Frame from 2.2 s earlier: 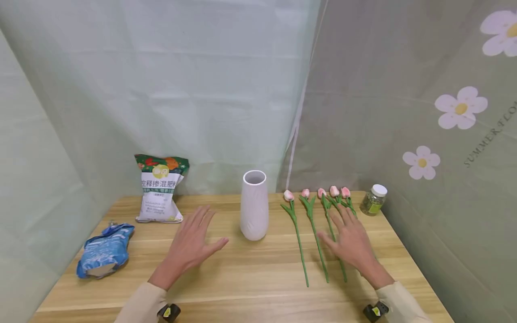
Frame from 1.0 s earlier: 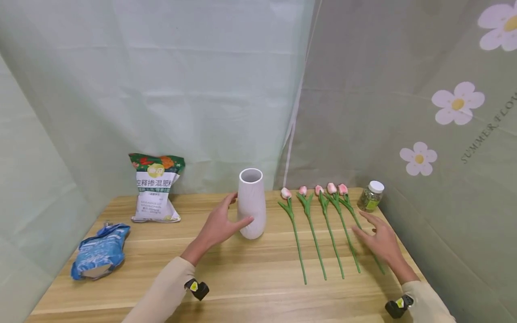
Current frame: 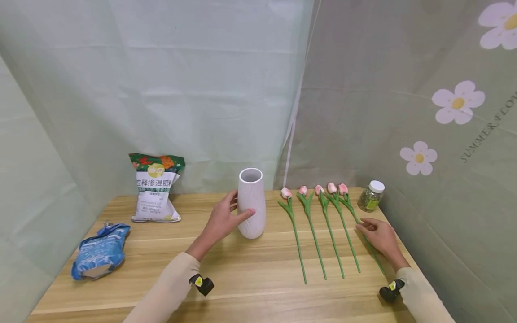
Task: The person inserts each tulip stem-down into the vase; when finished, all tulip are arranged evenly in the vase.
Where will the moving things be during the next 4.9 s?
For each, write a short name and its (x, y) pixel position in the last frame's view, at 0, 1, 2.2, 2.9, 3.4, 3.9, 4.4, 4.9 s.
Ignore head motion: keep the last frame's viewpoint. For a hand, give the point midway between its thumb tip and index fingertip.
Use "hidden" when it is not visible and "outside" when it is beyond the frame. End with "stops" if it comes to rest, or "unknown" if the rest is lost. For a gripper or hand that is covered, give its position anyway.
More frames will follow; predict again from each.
pink tulip with green stem: (356, 221) (357, 220) (366, 214) (371, 203) (369, 194) (365, 185) (359, 177) (353, 168)
right hand: (352, 222) (351, 223) (360, 217) (363, 204) (359, 195) (354, 187) (346, 177) (338, 168)

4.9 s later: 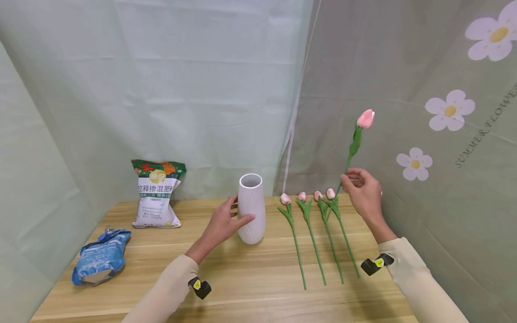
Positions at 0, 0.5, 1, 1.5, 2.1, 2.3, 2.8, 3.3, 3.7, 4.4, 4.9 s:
pink tulip with green stem: (346, 170) (341, 162) (337, 152) (332, 143) (326, 134) (322, 133) (307, 141) (291, 152) (280, 161) (267, 170) (261, 177)
right hand: (336, 174) (330, 166) (324, 156) (318, 147) (312, 135) (307, 135) (291, 145) (276, 157) (265, 166) (255, 177) (254, 178)

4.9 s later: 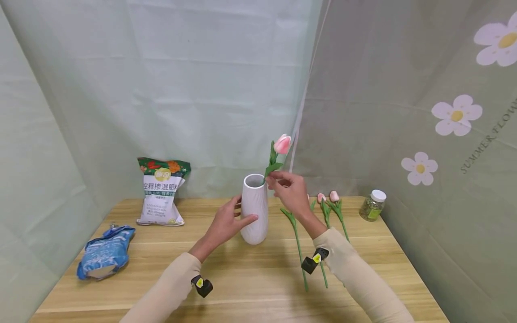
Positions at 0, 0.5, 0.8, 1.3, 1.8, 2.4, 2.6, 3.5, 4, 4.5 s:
pink tulip with green stem: (265, 178) (264, 178) (251, 185) stops
right hand: (258, 178) (256, 178) (255, 179) (264, 177) (289, 185) (310, 197) (318, 201) (338, 220) (339, 226) (337, 228)

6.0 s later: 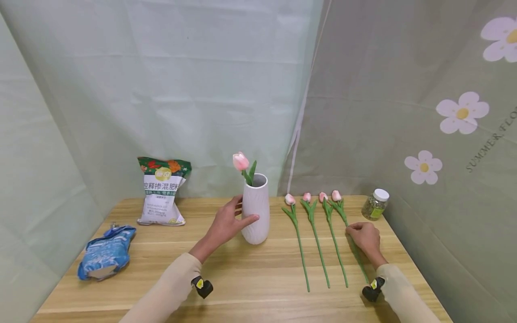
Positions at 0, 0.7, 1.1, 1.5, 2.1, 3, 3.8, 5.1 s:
pink tulip with green stem: (347, 224) (354, 219) (357, 212) (356, 202) (354, 189) (344, 173) (337, 160) (341, 136)
right hand: (342, 230) (349, 223) (351, 213) (351, 205) (347, 192) (335, 173) (325, 161) (326, 137)

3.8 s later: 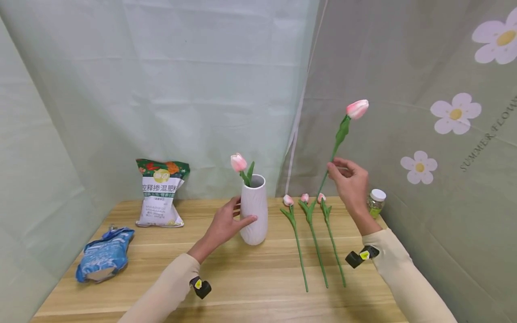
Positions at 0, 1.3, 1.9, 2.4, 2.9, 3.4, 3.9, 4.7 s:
pink tulip with green stem: (332, 160) (336, 136) (326, 136) (312, 140) (298, 150) (285, 159) (274, 166) (266, 173)
right hand: (322, 162) (323, 137) (311, 137) (297, 142) (284, 153) (272, 162) (260, 172) (259, 175)

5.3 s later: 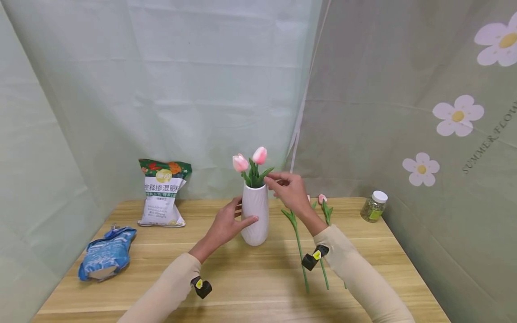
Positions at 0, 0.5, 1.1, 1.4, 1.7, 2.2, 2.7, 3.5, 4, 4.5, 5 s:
pink tulip with green stem: (328, 218) (328, 218) (328, 218) (328, 218) (328, 218) (328, 218) (328, 218) (328, 218) (320, 226) (324, 227) (329, 225)
right hand: (257, 179) (272, 180) (301, 192) (309, 201) (315, 211) (325, 223) (327, 230) (323, 232) (322, 233) (325, 233) (331, 228)

